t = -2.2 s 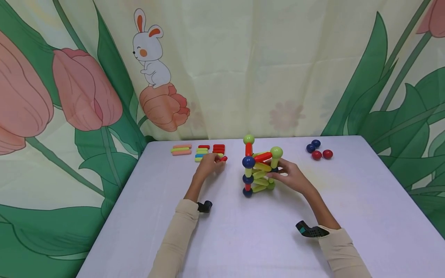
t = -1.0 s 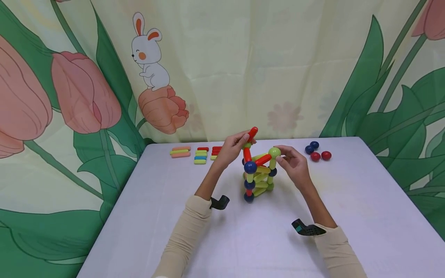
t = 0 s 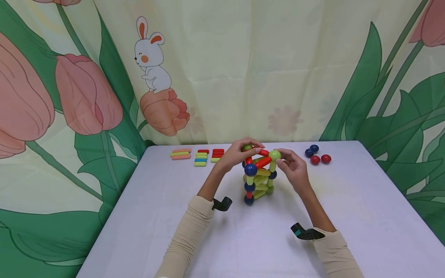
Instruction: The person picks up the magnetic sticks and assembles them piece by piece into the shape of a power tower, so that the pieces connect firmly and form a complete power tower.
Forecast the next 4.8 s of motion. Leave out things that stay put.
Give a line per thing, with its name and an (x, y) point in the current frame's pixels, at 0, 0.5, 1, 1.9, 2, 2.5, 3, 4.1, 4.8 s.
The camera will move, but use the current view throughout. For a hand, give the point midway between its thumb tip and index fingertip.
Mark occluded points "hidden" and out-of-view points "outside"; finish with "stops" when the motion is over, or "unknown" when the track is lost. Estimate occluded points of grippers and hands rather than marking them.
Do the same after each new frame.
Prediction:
short lime green magnetic stick: (200, 164) (200, 164) (202, 164) (217, 153) (222, 147) (240, 132) (247, 135) (248, 137) (251, 134)
left hand: (264, 149) (239, 140) (206, 162) (220, 154) (225, 149) (244, 134) (249, 135) (221, 162) (223, 170)
right hand: (280, 156) (276, 163) (272, 174) (269, 175) stops

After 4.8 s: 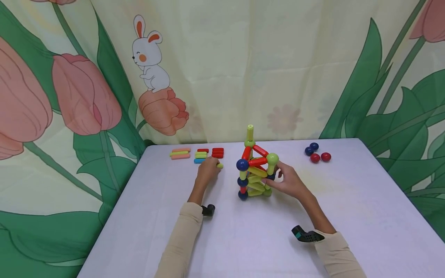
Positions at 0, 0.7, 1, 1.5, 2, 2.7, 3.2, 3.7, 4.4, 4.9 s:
short lime green magnetic stick: (250, 133) (253, 131) (253, 131) (253, 131) (253, 131) (253, 132) (255, 129) (262, 129) stops
short lime green magnetic stick: (219, 165) (231, 144) (241, 148) (241, 150) (241, 150) (241, 150) (239, 146) (238, 140) stops
short blue magnetic stick: (199, 161) (199, 161) (199, 161) (199, 161) (201, 161) (203, 162) (212, 166) (235, 165) (261, 151) (264, 153)
left hand: (223, 169) (235, 144) (244, 148) (239, 146) (218, 146) (205, 163) (214, 167) (238, 167) (264, 152) (238, 149)
right hand: (268, 176) (268, 174) (267, 173) (268, 173) (268, 174) (267, 174) (266, 174) (261, 173) (258, 178) (261, 178)

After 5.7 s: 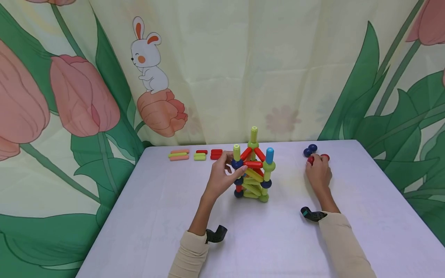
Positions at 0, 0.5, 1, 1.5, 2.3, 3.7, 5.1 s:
magnetic stick and ball tower: (252, 172) (253, 172) (252, 173) (252, 172) (252, 176) (253, 182) (253, 184)
short red magnetic stick: (260, 154) (260, 154) (260, 155) (259, 155) (256, 158) (254, 162) (253, 164)
short lime green magnetic stick: (254, 134) (254, 134) (253, 135) (254, 135) (245, 140) (239, 148) (237, 152)
short lime green magnetic stick: (237, 152) (237, 152) (237, 152) (236, 152) (238, 163) (248, 175) (250, 177)
red magnetic ball: (311, 160) (295, 140) (260, 120) (255, 123) (245, 127) (238, 136) (236, 139)
red magnetic ball: (325, 158) (325, 158) (325, 158) (325, 158) (324, 158) (282, 138) (274, 145)
left hand: (244, 162) (246, 162) (246, 162) (246, 163) (237, 161) (248, 177) (245, 178)
right hand: (314, 158) (296, 138) (264, 120) (264, 120) (326, 149) (286, 137) (308, 149)

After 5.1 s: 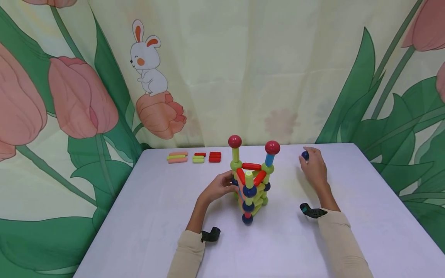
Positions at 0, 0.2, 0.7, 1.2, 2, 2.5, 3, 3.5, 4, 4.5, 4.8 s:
magnetic stick and ball tower: (251, 186) (251, 186) (247, 188) (248, 184) (253, 170) stops
short red magnetic stick: (252, 166) (252, 167) (246, 168) (246, 165) (247, 154) stops
short lime green magnetic stick: (249, 179) (249, 180) (250, 182) (252, 178) (270, 155) (272, 156) (273, 156) (273, 156) (272, 161) stops
short blue magnetic stick: (269, 160) (269, 160) (263, 159) (263, 155) (256, 136) (256, 137) (257, 137) (256, 137) (260, 139) stops
red magnetic ball: (235, 141) (234, 142) (228, 147) (229, 144) (236, 141) stops
red magnetic ball: (273, 148) (272, 148) (266, 146) (266, 143) (258, 125) (258, 125) (258, 124) (258, 125) (262, 127) stops
dark blue magnetic ball: (305, 155) (305, 156) (297, 161) (288, 157) (282, 137) (274, 144) (275, 143) (274, 143) (274, 148) stops
long pink magnetic stick: (177, 161) (177, 161) (177, 161) (177, 161) (177, 161) (177, 161) (177, 161) (181, 160) (180, 162) (197, 148) (224, 139)
left hand: (244, 181) (243, 181) (243, 188) (243, 188) (253, 177) (253, 180) (233, 179) (182, 163) (179, 163) (199, 148) (226, 140)
right hand: (306, 152) (306, 156) (299, 161) (289, 156) (286, 137) (278, 144) (281, 156) (276, 167) (275, 171) stops

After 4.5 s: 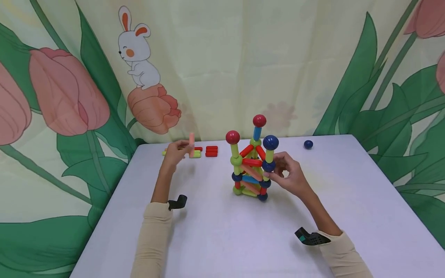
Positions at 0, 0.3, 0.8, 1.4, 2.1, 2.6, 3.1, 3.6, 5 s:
magnetic stick and ball tower: (252, 168) (252, 167) (251, 168) (251, 167) (252, 167) (253, 167) (261, 166) (263, 165) (255, 168)
short red magnetic stick: (247, 151) (247, 151) (247, 151) (248, 151) (248, 151) (247, 153) hidden hidden (255, 164)
short lime green magnetic stick: (235, 150) (235, 150) (235, 150) (235, 150) (235, 151) (236, 153) (250, 156) (257, 156) (274, 159)
short lime green magnetic stick: (269, 156) (269, 156) (269, 156) (269, 156) (269, 156) (271, 152) (280, 145) (282, 141) (259, 135)
short blue magnetic stick: (257, 133) (257, 133) (257, 133) (258, 134) (257, 134) (253, 134) (252, 134) (250, 133) (239, 152)
red magnetic ball: (232, 137) (233, 138) (232, 138) (232, 137) (232, 138) (234, 140) (249, 144) (257, 144) (277, 146)
red magnetic ball: (259, 120) (259, 121) (259, 120) (259, 121) (258, 121) (253, 120) (253, 120) (253, 120) (239, 139)
dark blue magnetic ball: (270, 143) (271, 143) (270, 142) (270, 142) (270, 143) (272, 139) (282, 132) (284, 128) (261, 122)
long pink magnetic stick: (192, 144) (220, 135) (240, 135) (247, 140) (248, 140) (246, 141) (253, 132) (255, 132) (256, 153)
long lime green magnetic stick: (172, 153) (172, 153) (172, 153) (172, 153) (172, 153) (172, 153) (173, 153) (175, 154) (240, 131)
left hand: (194, 144) (222, 135) (240, 139) (248, 138) (263, 122) (244, 116) (181, 147) (175, 155) (244, 140)
right hand: (271, 168) (271, 168) (271, 168) (270, 168) (271, 168) (272, 164) (281, 158) (282, 149) (261, 140)

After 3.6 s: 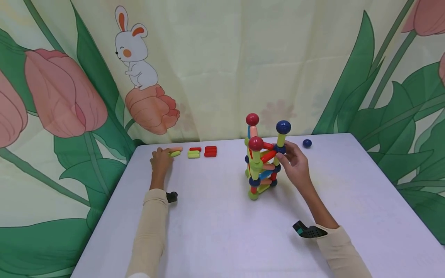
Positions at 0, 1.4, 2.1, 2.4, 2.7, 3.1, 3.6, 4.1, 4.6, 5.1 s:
magnetic stick and ball tower: (262, 164) (255, 168) (255, 168) (255, 169) (255, 169) (254, 169) (253, 169) (258, 167) (259, 166) (252, 166)
short lime green magnetic stick: (256, 156) (273, 159) (273, 158) (273, 158) (273, 158) (273, 158) (273, 158) (278, 149) (279, 136) (267, 131)
short lime green magnetic stick: (281, 141) (258, 134) (258, 135) (258, 134) (258, 134) (258, 134) (258, 134) (252, 135) (245, 136) (238, 143)
short blue magnetic stick: (249, 133) (238, 152) (238, 152) (238, 152) (238, 152) (238, 152) (238, 152) (246, 159) (262, 157) (267, 157)
red magnetic ball: (256, 144) (276, 146) (276, 146) (277, 145) (276, 145) (277, 145) (277, 146) (282, 136) (283, 124) (270, 119)
red magnetic ball: (252, 120) (238, 139) (238, 139) (238, 139) (238, 139) (238, 138) (238, 139) (247, 146) (264, 144) (268, 144)
dark blue magnetic ball: (283, 127) (260, 122) (260, 122) (260, 121) (259, 122) (259, 121) (259, 121) (248, 122) (246, 123) (238, 130)
long pink magnetic stick: (254, 132) (256, 153) (256, 153) (255, 153) (255, 153) (256, 152) (255, 153) (262, 152) (260, 148) (258, 145)
long lime green magnetic stick: (174, 154) (239, 132) (246, 136) (249, 138) (249, 140) (249, 140) (247, 140) (246, 135) (251, 144) (251, 150)
long pink magnetic stick: (175, 150) (175, 150) (175, 150) (175, 150) (175, 150) (175, 150) (175, 150) (174, 151) (173, 151) (212, 138)
left hand: (173, 155) (243, 140) (245, 142) (247, 145) (248, 142) (224, 141) (175, 153) (177, 153) (175, 152) (216, 136)
right hand: (282, 148) (260, 140) (261, 134) (262, 132) (261, 133) (264, 139) (267, 152) (270, 149) (277, 142) (264, 142)

